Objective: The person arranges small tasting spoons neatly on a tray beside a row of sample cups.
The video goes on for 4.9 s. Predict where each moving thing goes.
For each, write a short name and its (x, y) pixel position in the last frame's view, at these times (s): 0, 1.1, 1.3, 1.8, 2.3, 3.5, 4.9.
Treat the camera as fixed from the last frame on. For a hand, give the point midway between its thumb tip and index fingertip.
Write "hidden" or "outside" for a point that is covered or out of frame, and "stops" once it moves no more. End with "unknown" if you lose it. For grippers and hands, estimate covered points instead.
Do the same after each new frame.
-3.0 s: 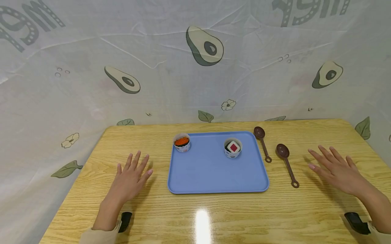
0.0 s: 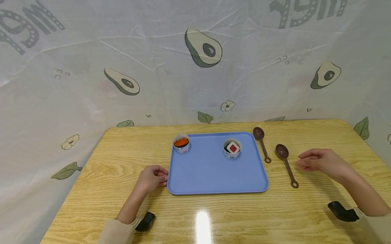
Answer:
brown plastic spoon: (287, 164) (287, 164) (287, 164) (286, 164) (288, 164) (285, 156) (256, 147)
right hand: (295, 158) (283, 161) (281, 161) (280, 162) (282, 161) (280, 153) (253, 145)

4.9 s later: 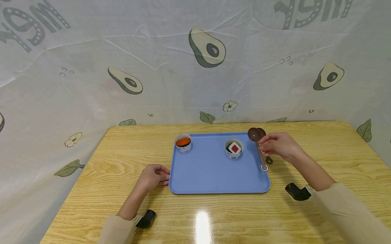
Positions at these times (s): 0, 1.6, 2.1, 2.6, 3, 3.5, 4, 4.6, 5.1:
brown plastic spoon: (258, 148) (238, 149) (231, 149) (225, 149) (219, 149) (212, 152) (207, 156) (204, 161) (203, 162)
right hand: (255, 145) (235, 145) (228, 146) (221, 146) (215, 147) (208, 149) (203, 154) (200, 158) (200, 159)

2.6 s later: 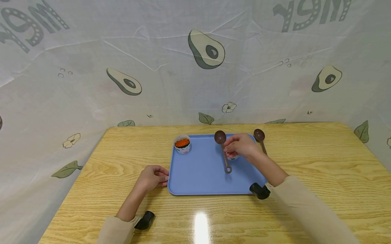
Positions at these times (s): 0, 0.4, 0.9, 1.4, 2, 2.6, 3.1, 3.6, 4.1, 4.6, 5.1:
brown plastic spoon: (224, 150) (218, 151) (211, 153) (206, 157) (203, 162) stops
right hand: (220, 148) (214, 148) (208, 150) (202, 155) (199, 159) (199, 160) (202, 159) (206, 154) (214, 147) (221, 144) (229, 140)

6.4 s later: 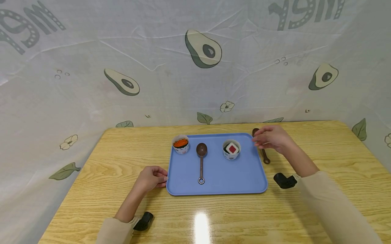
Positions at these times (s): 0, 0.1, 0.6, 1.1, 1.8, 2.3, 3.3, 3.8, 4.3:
right hand: (249, 137) (252, 137) (259, 140) (262, 142) (260, 144) stops

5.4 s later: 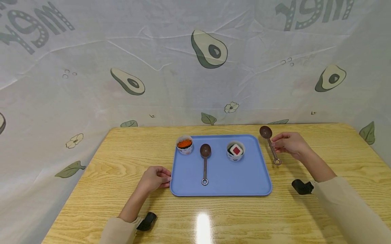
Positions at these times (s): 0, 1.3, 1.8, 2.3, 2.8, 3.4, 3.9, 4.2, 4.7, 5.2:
brown plastic spoon: (271, 144) (260, 151) (256, 155) (254, 158) stops
right hand: (267, 142) (257, 148) (253, 153) (251, 155) (250, 157) (249, 158) (250, 158) (251, 158) (254, 156) (260, 154)

